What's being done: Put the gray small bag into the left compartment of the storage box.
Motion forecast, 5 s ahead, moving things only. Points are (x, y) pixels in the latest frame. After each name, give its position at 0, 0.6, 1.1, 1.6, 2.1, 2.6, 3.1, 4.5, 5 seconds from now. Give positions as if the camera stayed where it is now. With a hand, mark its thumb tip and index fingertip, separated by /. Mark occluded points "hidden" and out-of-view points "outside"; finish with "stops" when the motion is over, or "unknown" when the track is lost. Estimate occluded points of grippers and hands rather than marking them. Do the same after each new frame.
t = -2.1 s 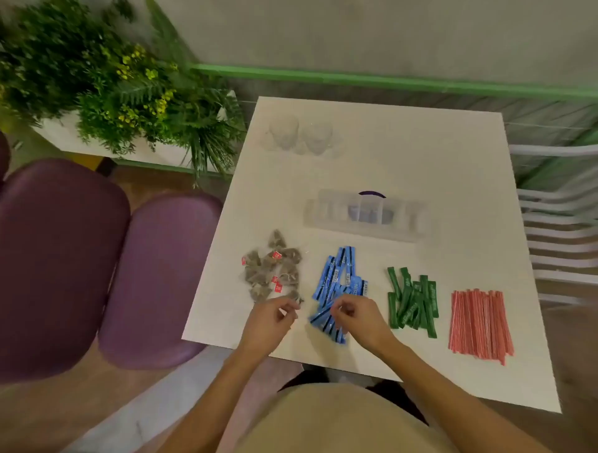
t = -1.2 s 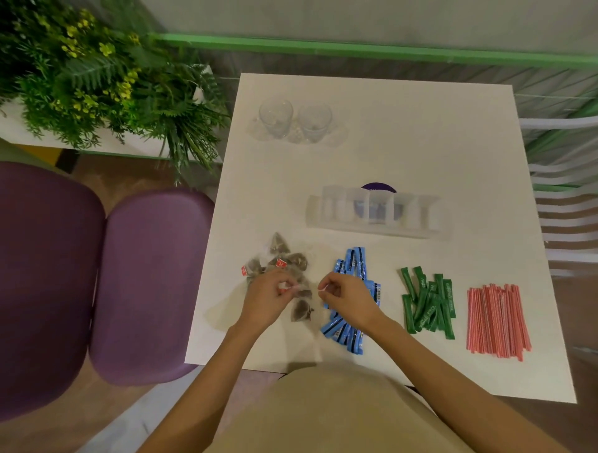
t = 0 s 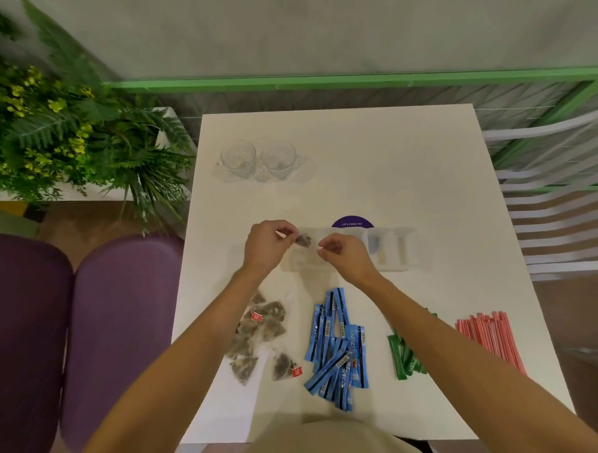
gray pyramid tea bag: (282, 366) (282, 366) (282, 366) (283, 370) (287, 361) (295, 337) (307, 281) (306, 252) (306, 252)
left hand: (294, 236)/(298, 236) (300, 234)/(301, 234) (290, 306)/(292, 306) (291, 384)/(288, 367) (283, 352)/(289, 352) (289, 328)/(294, 325) (297, 284)/(306, 279) (292, 256)/(292, 246) (292, 335)/(291, 311)
right hand: (319, 250)/(320, 247) (323, 262)/(319, 263) (322, 285)/(321, 283) (305, 363)/(303, 363) (300, 362)/(299, 348) (300, 343)/(301, 334) (313, 276)/(306, 279) (312, 306)/(310, 299) (304, 319)/(298, 311)

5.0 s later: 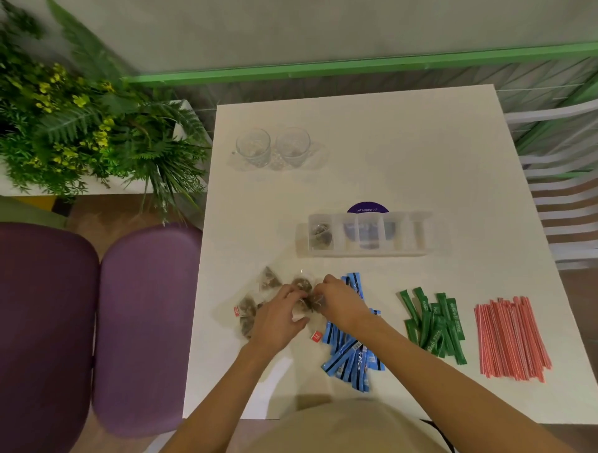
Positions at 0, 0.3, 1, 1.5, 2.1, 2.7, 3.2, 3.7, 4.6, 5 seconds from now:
gray pyramid tea bag: (316, 302) (314, 307) (325, 248) (321, 237) (325, 243) hidden hidden hidden hidden hidden
gray pyramid tea bag: (304, 305) (304, 305) (301, 270) (308, 251) (317, 235) (322, 240) (317, 240) (320, 242) hidden hidden
gray pyramid tea bag: (302, 285) (302, 285) (302, 285) (302, 285) (302, 285) (302, 285) (301, 286) (300, 279) (318, 234) (318, 238)
left hand: (309, 318)/(307, 294) (302, 309)/(305, 301) (292, 265)/(295, 273) (303, 243)/(303, 249) (314, 237)/(308, 234) (310, 244)/(312, 235) (303, 295)/(306, 270) (303, 281)/(306, 276) (316, 225)/(318, 223) (315, 232)/(315, 228)
right hand: (320, 302)/(314, 295) (321, 300)/(322, 306) (337, 244)/(335, 248) (324, 232)/(320, 227) (335, 232)/(326, 228) (345, 246)/(333, 238) (329, 262)/(318, 241) (333, 252)/(329, 253) (334, 254)/(327, 245) (335, 253)/(327, 246)

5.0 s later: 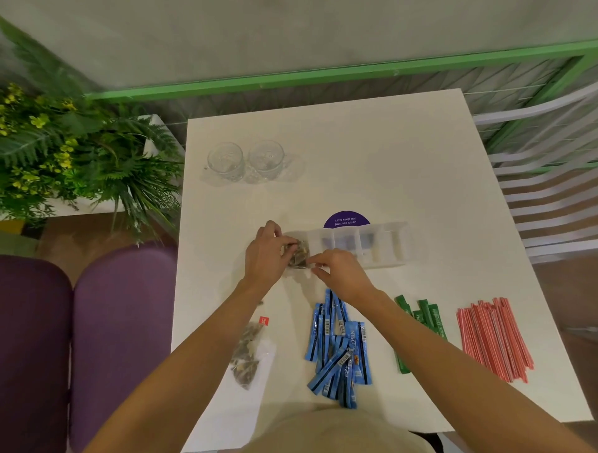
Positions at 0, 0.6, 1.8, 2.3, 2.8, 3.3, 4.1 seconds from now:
gray pyramid tea bag: hidden (251, 299) (296, 256) (292, 252) (290, 254) (293, 256) hidden
gray pyramid tea bag: hidden hidden hidden hidden (225, 327) (222, 316) (294, 256)
left hand: (293, 246)/(293, 243) (256, 307)/(253, 288) (278, 274)/(278, 270) (240, 295)/(243, 291) (222, 320)/(223, 309) (210, 317)/(213, 320) (269, 284)/(273, 284)
right hand: (314, 267)/(306, 260) (315, 275)/(311, 269) (301, 257)/(297, 249) (303, 266)/(295, 266) (300, 265)/(291, 262) (293, 293)/(287, 297) (303, 264)/(299, 258)

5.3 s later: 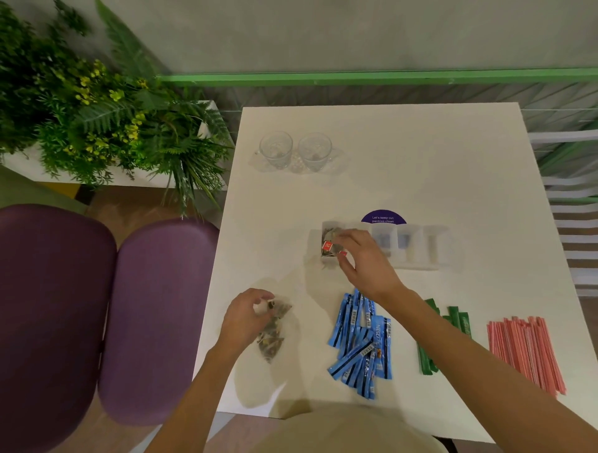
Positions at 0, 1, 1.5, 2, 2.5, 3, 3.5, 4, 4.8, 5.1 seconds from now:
gray pyramid tea bag: (278, 307) (328, 284) (331, 240) (331, 239) (332, 239) hidden hidden hidden hidden hidden
gray pyramid tea bag: (259, 324) (259, 324) (259, 324) (259, 324) (259, 324) (256, 330) (273, 307) (330, 277) (335, 245) (337, 245)
left hand: (276, 310)/(275, 300) (319, 277)/(320, 279) (329, 249)/(327, 233) (329, 246)/(331, 233) (258, 299)/(266, 294) (251, 321)/(254, 322) (264, 301)/(267, 305) (314, 276)/(319, 277) (336, 251)/(340, 241) (333, 251)/(340, 243)
right hand: (341, 253)/(333, 241) (331, 285)/(330, 275) (339, 248)/(335, 237) (339, 252)/(327, 248) (330, 264)/(323, 259) (315, 310)/(311, 313) (302, 307)/(298, 294) (336, 277)/(335, 270) (338, 246)/(338, 248) (341, 251)/(341, 248)

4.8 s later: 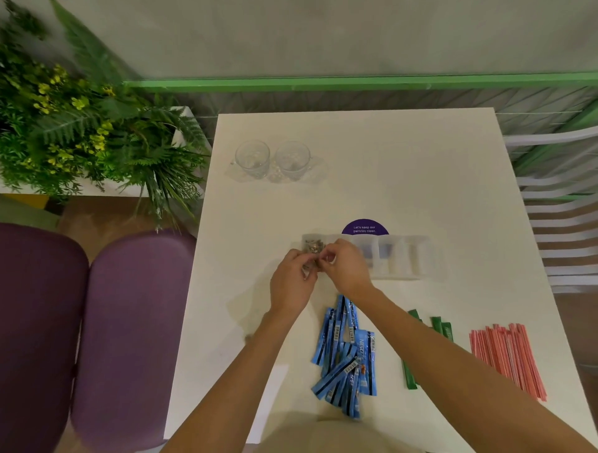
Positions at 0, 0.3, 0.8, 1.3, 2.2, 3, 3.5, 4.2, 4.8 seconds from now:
gray pyramid tea bag: (253, 345) (253, 345) (253, 345) (252, 344) (313, 258) (314, 252) stops
gray pyramid tea bag: (254, 371) (254, 371) (254, 371) (254, 371) (254, 371) (254, 371) (254, 371) (271, 359) (313, 284)
left hand: (316, 266)/(320, 255) (313, 266)/(320, 258) (247, 332)/(250, 328) (255, 346)/(259, 338) (304, 260)/(304, 260) (320, 243)/(320, 235) (250, 317)/(257, 311) (260, 358)/(263, 362) (311, 285)/(314, 286)
right hand: (318, 260)/(319, 262) (322, 265)/(321, 262) (329, 272)/(324, 262) (309, 337)/(303, 339) (326, 275)/(319, 261) (334, 276)/(322, 267) (326, 307)/(313, 307) (302, 351)/(297, 350) (316, 287)/(311, 286)

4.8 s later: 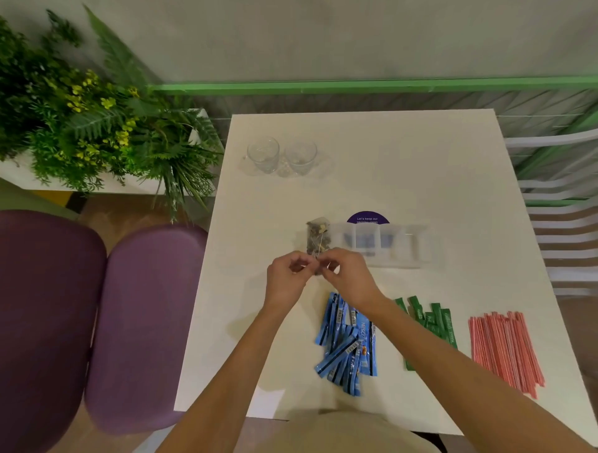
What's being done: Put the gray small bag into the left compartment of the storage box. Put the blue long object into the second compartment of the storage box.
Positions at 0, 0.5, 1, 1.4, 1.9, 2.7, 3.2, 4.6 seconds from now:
gray pyramid tea bag: (318, 266) (318, 250) stops
blue stick sachets: (327, 319) (327, 319) (327, 319) (327, 319) (327, 319) (327, 319) (330, 317) (339, 224)
blue stick sachet: hidden hidden hidden hidden (354, 301) (354, 301) (363, 324) (345, 232)
left hand: (315, 265)/(318, 265) (318, 257)/(319, 248) (312, 248)/(314, 245) (299, 276)/(304, 270) (334, 360)/(336, 350) (350, 359)/(345, 362) (338, 336)/(332, 327) (341, 218)/(339, 218)
right hand: (320, 268)/(315, 267) (325, 251)/(319, 251) (322, 246)/(315, 245) (370, 266)/(364, 271) (377, 342)/(373, 350) (378, 357)/(375, 366) (378, 337)/(382, 337) (353, 222)/(352, 223)

